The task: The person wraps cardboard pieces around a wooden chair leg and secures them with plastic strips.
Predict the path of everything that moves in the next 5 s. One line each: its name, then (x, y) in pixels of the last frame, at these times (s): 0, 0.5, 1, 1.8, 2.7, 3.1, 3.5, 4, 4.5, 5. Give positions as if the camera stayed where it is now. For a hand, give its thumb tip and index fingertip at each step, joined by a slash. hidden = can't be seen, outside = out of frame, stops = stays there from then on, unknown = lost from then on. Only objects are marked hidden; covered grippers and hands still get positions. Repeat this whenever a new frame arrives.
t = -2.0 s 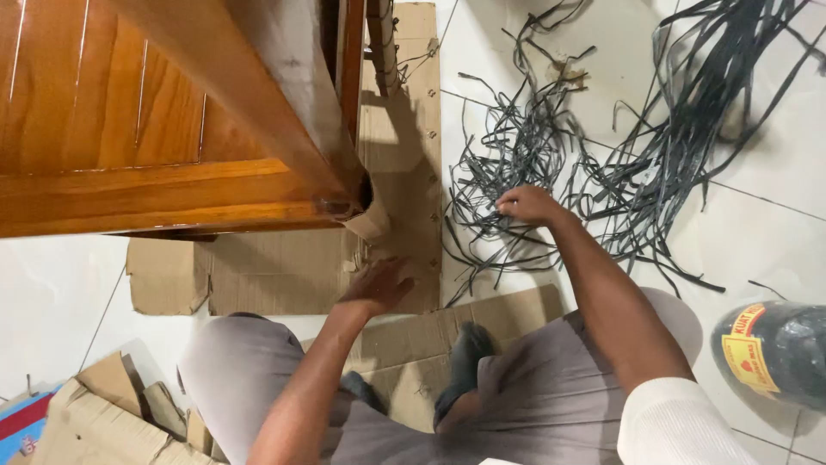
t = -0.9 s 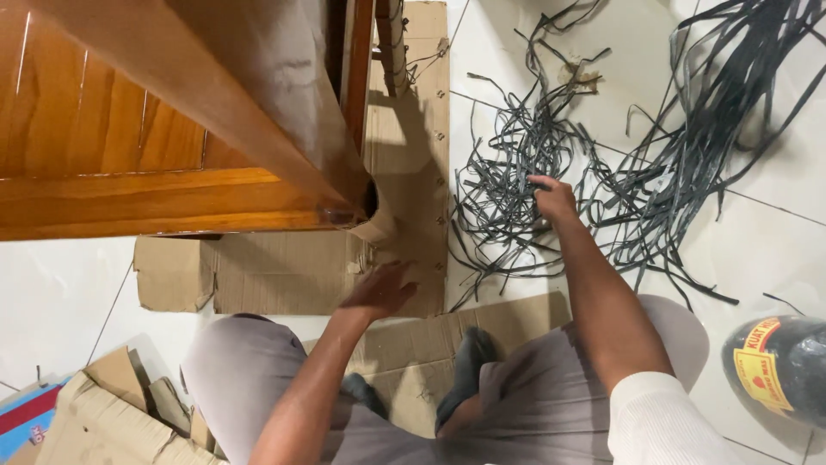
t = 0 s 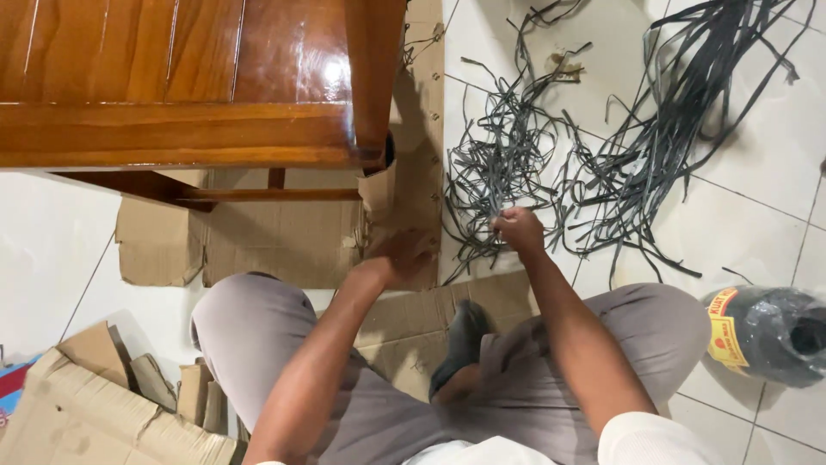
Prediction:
black plastic strip: hidden hidden hidden (492, 236) (517, 221) (475, 205) (437, 134) (377, 178) (371, 172) (356, 168)
left hand: (433, 257)/(433, 239) (425, 254)/(423, 230) (430, 246)/(427, 229) (423, 252)/(421, 232) (428, 247)/(422, 228) (435, 230)/(436, 222) (368, 231)/(369, 210) (372, 201)/(360, 167) (360, 172)/(342, 155) (340, 178)/(341, 172)
right hand: (493, 220)/(501, 217) (502, 205)/(509, 209) (520, 205)/(515, 206) (489, 238)/(489, 229) (517, 210)/(521, 214) (506, 202)/(502, 203) (489, 122)/(488, 128) (377, 187)/(387, 147) (381, 176)/(386, 152) (371, 176)/(385, 152)

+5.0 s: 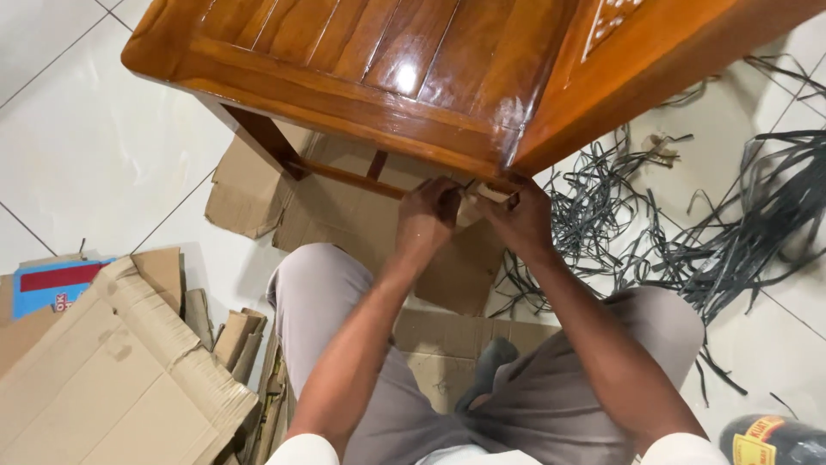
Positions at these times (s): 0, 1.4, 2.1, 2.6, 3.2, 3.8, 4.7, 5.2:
black plastic strip: (467, 187) (481, 214) (483, 217) (483, 213) (482, 216) (475, 231) (509, 215) (506, 203)
left hand: (454, 192)/(456, 187) (469, 235)/(476, 223) (474, 232)/(481, 227) (475, 235)/(481, 229) (463, 241)/(474, 229) (485, 225)/(472, 188) (488, 229)/(501, 187) (507, 216)/(491, 179)
right hand: (476, 199)/(494, 181) (496, 232)/(497, 228) (496, 243)/(497, 236) (490, 214)/(485, 216) (496, 223)/(495, 214) (489, 225)/(495, 218) (514, 224)/(514, 215) (507, 218)/(509, 215)

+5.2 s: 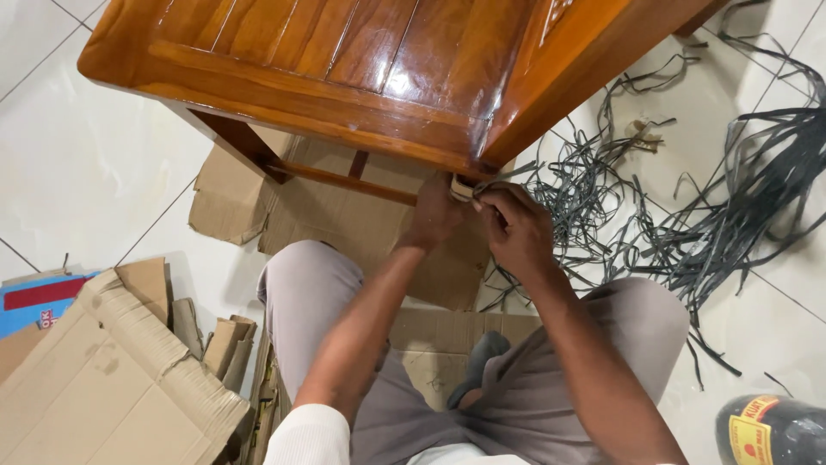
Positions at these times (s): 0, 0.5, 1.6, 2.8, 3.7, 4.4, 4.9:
black plastic strip: (480, 189) (459, 190) (463, 189) (470, 180) (463, 188) (466, 185) (461, 191)
left hand: (484, 202)/(466, 166) (477, 216)/(489, 176) (477, 200)/(470, 161) (458, 202)/(463, 187) (446, 216)/(444, 204) (449, 211)/(435, 228) (432, 207)/(426, 217)
right hand: (480, 202)/(481, 200) (479, 213)/(478, 206) (482, 208)/(481, 204) (485, 192)/(487, 183) (501, 159)/(499, 148) (493, 159)/(495, 134) (485, 144)/(498, 122)

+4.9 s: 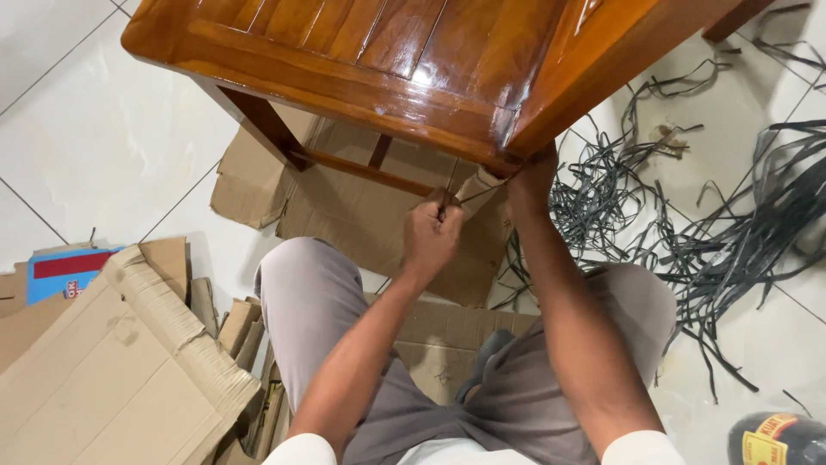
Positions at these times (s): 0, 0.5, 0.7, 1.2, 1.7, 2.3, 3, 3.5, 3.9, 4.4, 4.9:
left hand: (454, 205)/(447, 215) (458, 200)/(466, 203) (478, 215)/(467, 222) (481, 200)/(473, 215) (477, 206)/(489, 192) (469, 221)/(478, 220) (480, 207)/(481, 196) (475, 204)/(481, 188) (480, 190)/(482, 184) (482, 199)/(482, 188) (506, 262)/(505, 254)
right hand: (509, 146)/(524, 124) (528, 175)/(521, 188) (523, 190)/(515, 199) (499, 212)/(498, 199) (504, 208)/(504, 200) (503, 203)/(506, 196) (500, 212)/(496, 200) (502, 210)/(509, 203) (499, 214)/(494, 207) (482, 219)/(488, 217) (519, 248)/(521, 244)

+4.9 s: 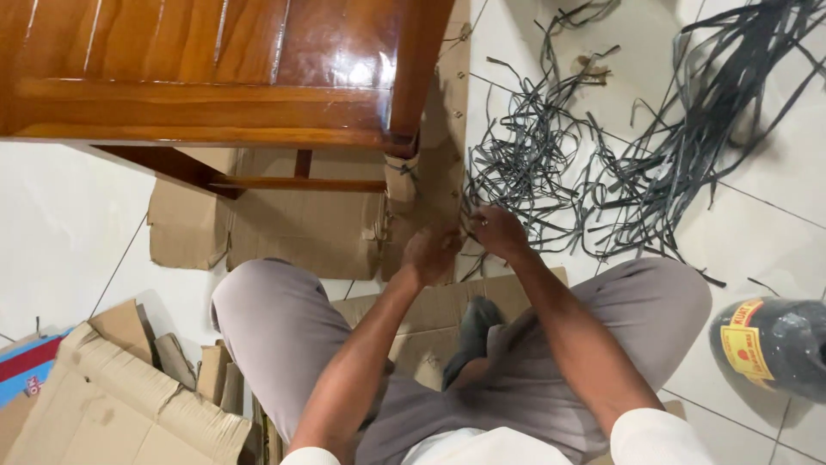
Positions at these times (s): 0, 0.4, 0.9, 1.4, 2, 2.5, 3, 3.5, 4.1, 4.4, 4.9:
black plastic strip: hidden (518, 217) (483, 213) (449, 236) (447, 191) (397, 161) (387, 158) (396, 170) (409, 194) stops
left hand: (459, 239)/(458, 231) (461, 264)/(456, 255) (450, 244)/(452, 236) (430, 240)/(434, 236) (423, 221)/(418, 219) (372, 167)/(365, 134) (371, 174)/(368, 168) (390, 195)/(397, 194) (398, 214)/(400, 206) (408, 208)/(414, 210) (413, 210)/(416, 214)
right hand: (472, 221)/(474, 216) (522, 213)/(526, 210) (493, 212)/(491, 203) (454, 253)/(453, 249) (478, 167)/(470, 162) (436, 155)/(422, 126) (433, 156)/(428, 142) (443, 177)/(442, 172) (420, 218)/(417, 210) (419, 231)/(412, 217) (411, 201)/(420, 197)

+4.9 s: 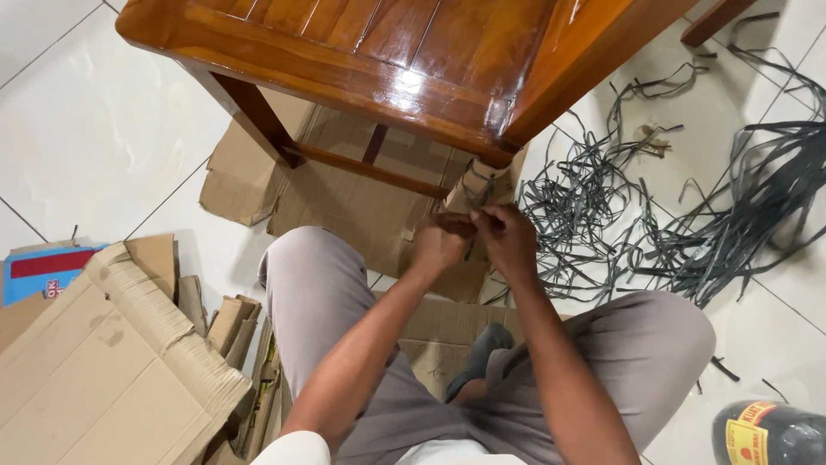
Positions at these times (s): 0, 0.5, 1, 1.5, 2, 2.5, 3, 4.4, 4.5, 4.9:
left hand: (473, 222)/(471, 226) (455, 225)/(461, 217) (454, 233)/(461, 226) (464, 212)/(466, 210) (464, 214)/(465, 211) (444, 232)/(461, 215) (442, 224)/(450, 206) (436, 175)/(443, 184) (434, 173)/(440, 182) (445, 185)/(446, 189)
right hand: (475, 213)/(482, 211) (480, 216)/(485, 209) (475, 227)/(474, 212) (480, 217)/(482, 212) (483, 221)/(481, 207) (486, 221)/(485, 211) (500, 194)/(503, 190) (500, 185)/(497, 195) (501, 184)/(499, 195) (496, 205)/(498, 201)

